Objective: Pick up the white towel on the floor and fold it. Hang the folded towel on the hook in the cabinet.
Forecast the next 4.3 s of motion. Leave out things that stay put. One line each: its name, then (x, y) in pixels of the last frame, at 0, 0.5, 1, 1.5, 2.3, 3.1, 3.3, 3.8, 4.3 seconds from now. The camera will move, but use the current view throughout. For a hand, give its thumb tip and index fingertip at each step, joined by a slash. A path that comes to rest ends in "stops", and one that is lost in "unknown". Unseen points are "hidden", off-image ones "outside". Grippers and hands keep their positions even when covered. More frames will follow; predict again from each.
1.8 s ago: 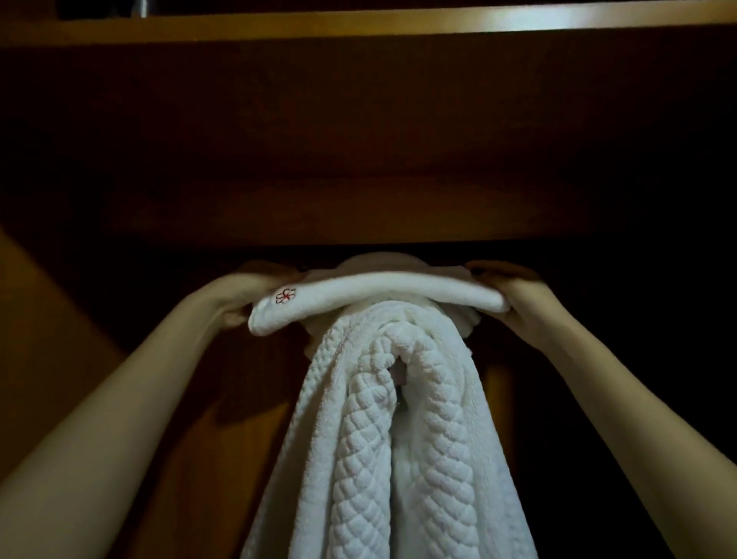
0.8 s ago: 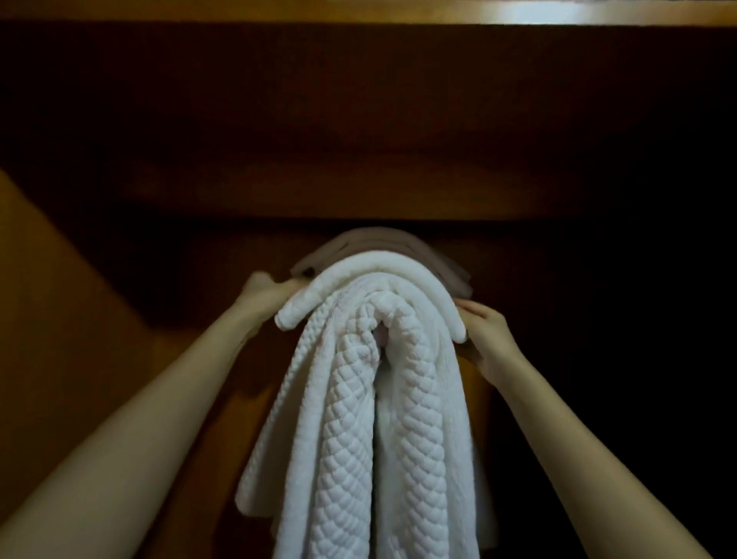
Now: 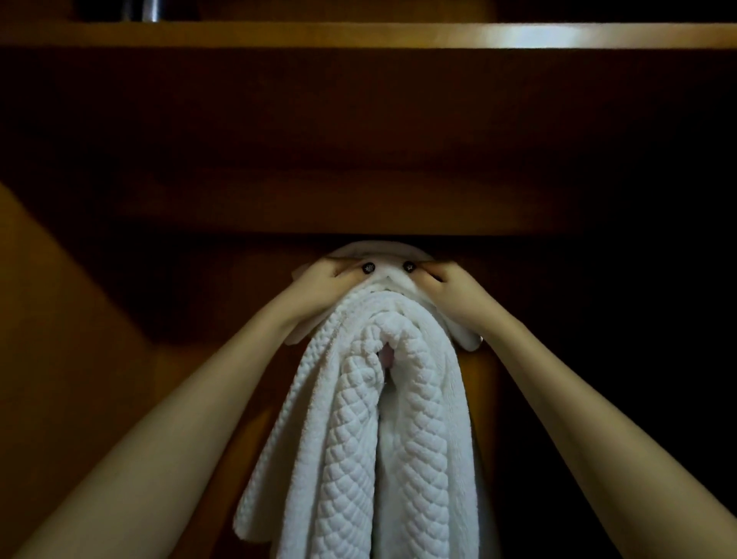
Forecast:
small white towel with red flower logo: (386, 274) (397, 281) (420, 352) hidden hidden hidden hidden hidden hidden
left hand: (371, 266)/(378, 275) (382, 248)/(389, 253) outside unknown
right hand: (408, 268)/(425, 296) (444, 256)/(431, 277) outside unknown

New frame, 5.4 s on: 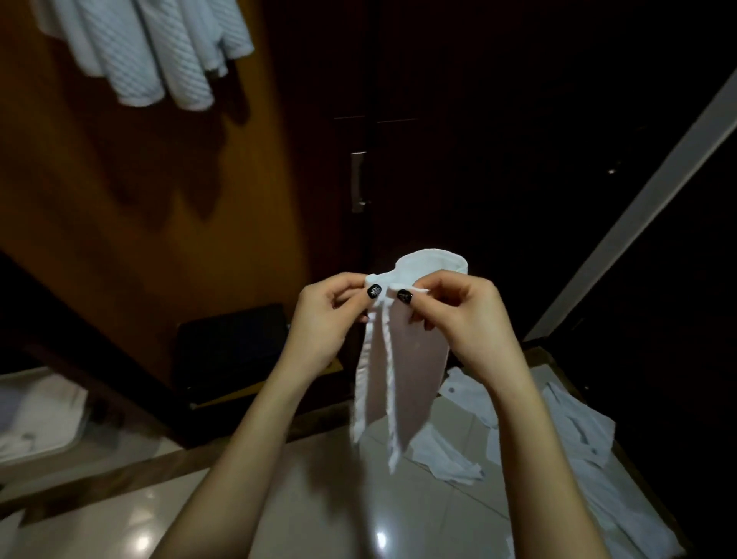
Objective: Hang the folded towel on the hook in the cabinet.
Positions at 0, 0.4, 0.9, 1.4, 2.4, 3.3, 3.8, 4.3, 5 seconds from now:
small white towel with red flower logo: (409, 352) (321, 384) (211, 409) (187, 379) (193, 364) (181, 401) (176, 402) (168, 409) (172, 383)
left hand: (375, 289)/(385, 281) (233, 342)/(261, 332) (63, 381)/(51, 374) outside outside (5, 376)/(25, 356) outside/(16, 358) outside outside
right hand: (402, 292)/(403, 301) (255, 346)/(252, 360) (136, 394)/(154, 403) (83, 356)/(108, 354) (107, 337)/(127, 351) (29, 411)/(12, 407) (1, 396)/(5, 394) outside/(39, 390) outside/(32, 326)

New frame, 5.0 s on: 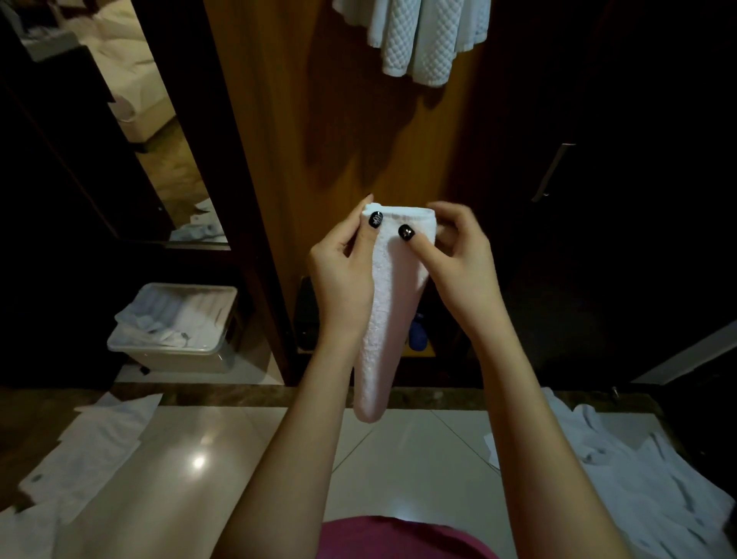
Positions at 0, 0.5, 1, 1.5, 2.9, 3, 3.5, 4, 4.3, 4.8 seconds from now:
small white towel with red flower logo: (389, 305) (399, 274) (416, 251) (424, 241) (439, 229) (442, 237) (450, 238) (448, 225) (446, 213) (447, 119)
left hand: (371, 215)/(365, 194) (375, 227)/(375, 227) (401, 225)/(407, 222) (393, 219)/(412, 198) (419, 267)/(399, 250) (420, 292)/(405, 281) (407, 301)/(392, 312) (393, 282)/(394, 280) (377, 249)/(390, 241) (363, 149)/(365, 135)
right hand: (404, 229)/(417, 216) (418, 195)/(410, 198) (460, 127)/(433, 140) (475, 113)/(456, 118) (450, 164)/(437, 167) (450, 174)/(442, 175) (470, 181)/(464, 180) (477, 174)/(472, 171) (484, 171)/(494, 164) (529, 82)/(541, 85)

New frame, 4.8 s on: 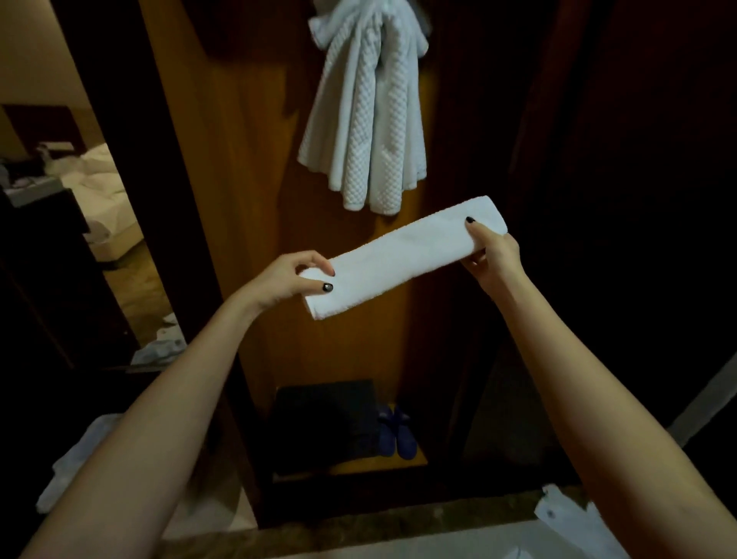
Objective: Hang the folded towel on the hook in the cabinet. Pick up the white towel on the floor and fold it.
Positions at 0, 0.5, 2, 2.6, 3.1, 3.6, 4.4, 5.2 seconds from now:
small white towel with red flower logo: (403, 256) (390, 92) outside outside outside outside outside hidden
left hand: (331, 286)/(332, 275) (309, 86)/(323, 76) (323, 13)/(327, 12) (320, 14)/(322, 33) outside outside outside (476, 274)/(483, 253)
right hand: (465, 223)/(475, 222) (470, 87)/(473, 95) (421, 33)/(419, 30) (420, 0)/(414, 27) outside outside/(392, 3) outside/(407, 16) (509, 298)/(518, 272)

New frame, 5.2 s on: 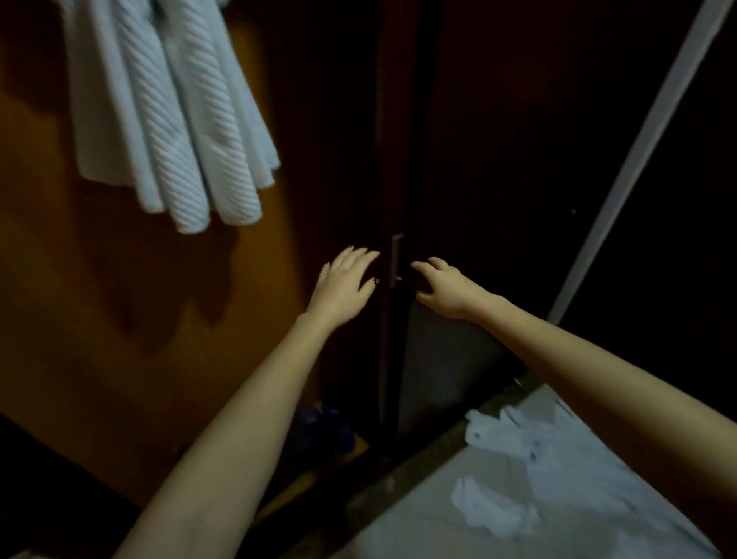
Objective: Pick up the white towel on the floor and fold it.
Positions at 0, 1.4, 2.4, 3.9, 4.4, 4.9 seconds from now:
crumpled white towel with red flower logo: (493, 508) (496, 508) (497, 509) (493, 329) (398, 395) (286, 462)
left hand: (373, 276)/(373, 247) (484, 506)/(483, 491) (487, 502)/(479, 498) (419, 295)/(421, 310) (348, 356)/(364, 361) (230, 408)/(229, 405)
right hand: (414, 294)/(415, 259) (524, 519)/(527, 505) (526, 520)/(533, 523) (518, 300)/(518, 304) (390, 377)/(375, 352) (293, 403)/(288, 418)

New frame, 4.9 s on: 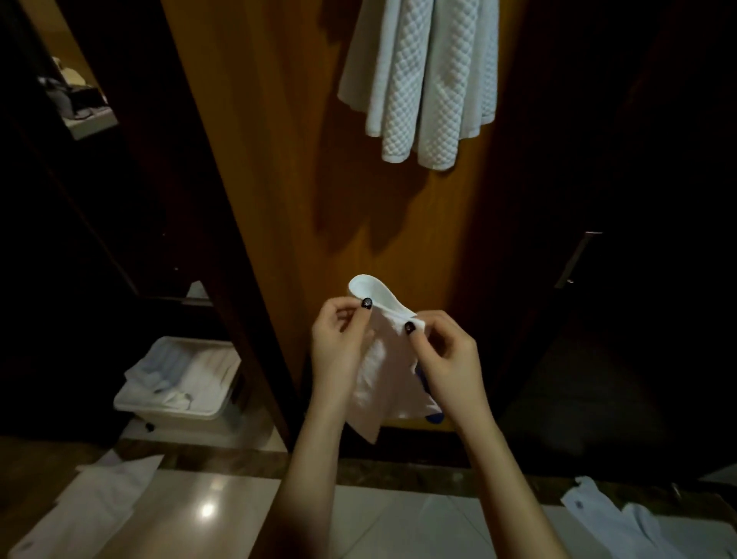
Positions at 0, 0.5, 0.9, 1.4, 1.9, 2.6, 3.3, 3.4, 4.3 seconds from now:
crumpled white towel with red flower logo: (386, 363) (383, 431) (350, 417) (322, 438) (320, 386) (363, 274) (367, 288) (366, 290) (315, 321)
left hand: (366, 303)/(366, 299) (363, 365)/(356, 376) (351, 365)/(337, 371) (306, 362)/(292, 324) (375, 303)/(348, 316) (359, 153)/(358, 180) (343, 175)/(358, 188) (350, 173)/(371, 182) (262, 209)/(276, 219)
right hand: (411, 326)/(402, 334) (421, 352)/(419, 368) (420, 377)/(420, 394) (379, 356)/(397, 349) (387, 295)/(390, 301) (414, 360)/(404, 357) (470, 368)/(441, 364) (464, 366)/(426, 364) (415, 340)/(405, 338)

